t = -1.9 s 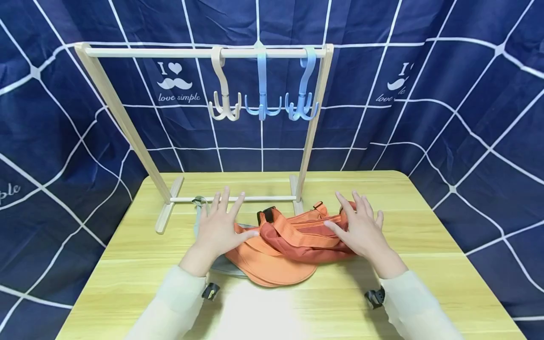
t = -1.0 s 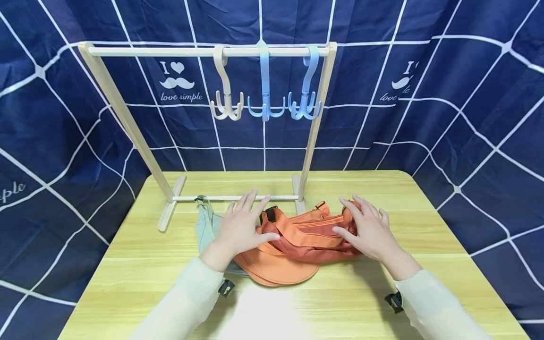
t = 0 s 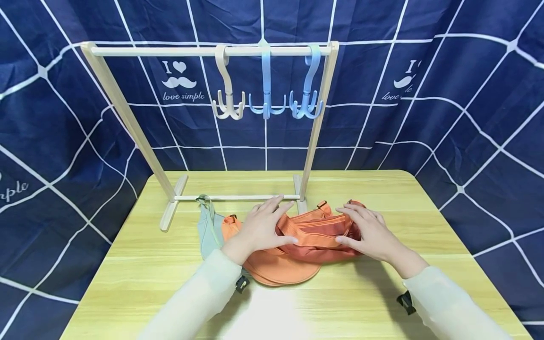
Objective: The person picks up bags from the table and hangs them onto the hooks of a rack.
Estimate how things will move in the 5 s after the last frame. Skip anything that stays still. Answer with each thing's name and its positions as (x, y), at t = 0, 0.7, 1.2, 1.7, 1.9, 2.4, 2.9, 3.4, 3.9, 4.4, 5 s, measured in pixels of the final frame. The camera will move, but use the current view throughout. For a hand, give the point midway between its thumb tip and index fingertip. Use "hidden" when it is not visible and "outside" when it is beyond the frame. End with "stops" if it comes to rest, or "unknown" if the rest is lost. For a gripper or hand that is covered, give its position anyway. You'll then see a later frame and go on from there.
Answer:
dark red waist bag: (314, 240) (314, 240) (318, 239) (318, 240) (318, 240) (318, 243) (319, 244) (322, 247) (326, 248) (326, 247) (322, 244)
left hand: (304, 222) (319, 228) (321, 234) (319, 238) (319, 239) (317, 234) (317, 224) (316, 212) (316, 198) (313, 178) (310, 153)
right hand: (345, 225) (341, 235) (339, 241) (338, 245) (339, 245) (339, 238) (339, 227) (340, 215) (340, 201) (340, 181) (337, 158)

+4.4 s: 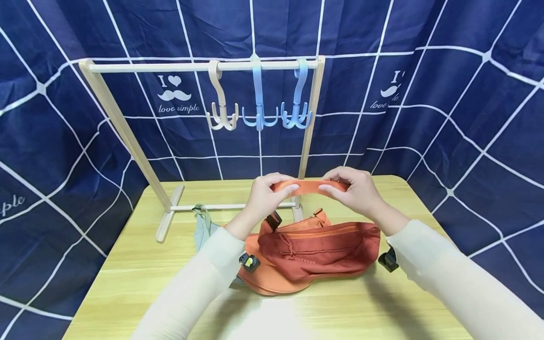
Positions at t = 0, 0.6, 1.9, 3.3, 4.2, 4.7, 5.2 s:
dark red waist bag: (319, 250) (315, 247) (313, 209) (310, 200) stops
left hand: (306, 184) (302, 160) (304, 116) (302, 106) (305, 113) (305, 117) (305, 123)
right hand: (331, 186) (328, 163) (332, 109) (324, 93) (327, 100) (327, 104) (328, 109)

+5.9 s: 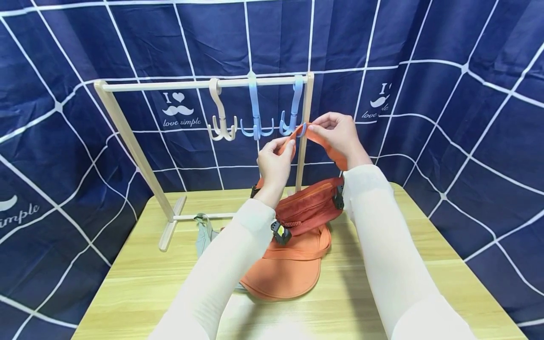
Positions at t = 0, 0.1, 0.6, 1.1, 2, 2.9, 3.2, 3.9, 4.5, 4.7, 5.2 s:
dark red waist bag: (305, 208) (305, 208) (305, 207) (302, 208) (299, 207) (294, 204) stops
left hand: (299, 137) (299, 140) (297, 149) (285, 157) (273, 188) (275, 220) (279, 228) (282, 243) (283, 251) (283, 253) (284, 258)
right hand: (320, 125) (320, 126) (320, 128) (327, 134) (329, 170) (313, 215) (309, 227) (304, 247) (301, 255) (301, 257) (301, 260)

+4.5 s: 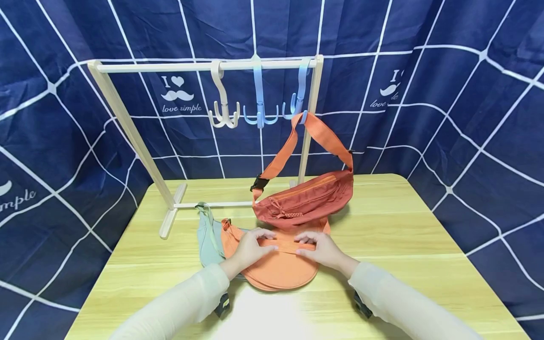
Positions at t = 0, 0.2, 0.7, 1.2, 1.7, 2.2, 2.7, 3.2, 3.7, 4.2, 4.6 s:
orange crescent shoulder bag: (278, 257) (278, 257) (277, 258) (277, 260) (277, 262) (277, 263) (277, 269) (277, 270) (279, 272) (278, 271) (276, 265)
left hand: (285, 244) (285, 245) (285, 250) (285, 251) (283, 251) (283, 247) (282, 238) (281, 224) (281, 210) (279, 193) (277, 178)
right hand: (303, 248) (303, 250) (303, 253) (303, 253) (304, 252) (305, 248) (305, 240) (307, 226) (308, 209) (308, 193) (305, 180)

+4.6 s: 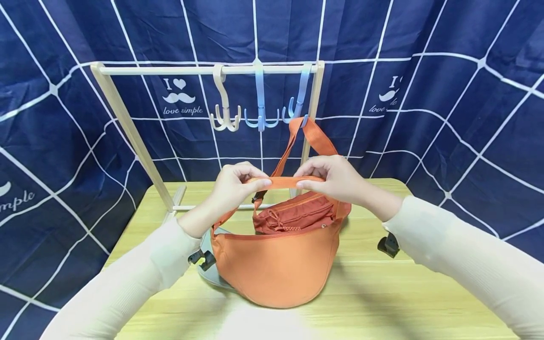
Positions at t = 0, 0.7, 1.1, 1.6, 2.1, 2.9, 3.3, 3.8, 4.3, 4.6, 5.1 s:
orange crescent shoulder bag: (276, 269) (279, 254) (278, 238) (274, 224) (271, 217) (270, 219) stops
left hand: (278, 182) (273, 156) (268, 139) (262, 123) (257, 109) (258, 113) (258, 119) (260, 124) (261, 129) (259, 134) (251, 141)
right hand: (305, 183) (301, 157) (295, 140) (288, 123) (282, 109) (280, 113) (280, 119) (280, 124) (280, 127) (280, 130) (284, 137)

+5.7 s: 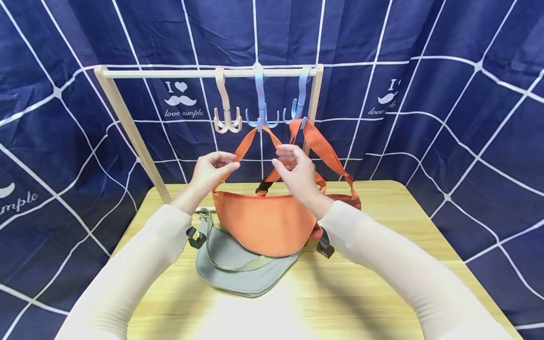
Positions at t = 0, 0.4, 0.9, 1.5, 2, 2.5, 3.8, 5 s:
gray-green shoulder bag: (243, 264) (243, 264) (243, 264) (243, 264) (243, 264) (243, 264) (243, 267) (243, 280)
left hand: (244, 161) (241, 179) (242, 203) (241, 225) (247, 241) (247, 254) (247, 270) (242, 257)
right hand: (282, 154) (276, 172) (268, 196) (263, 219) (256, 238) (254, 252) (254, 267) (255, 258)

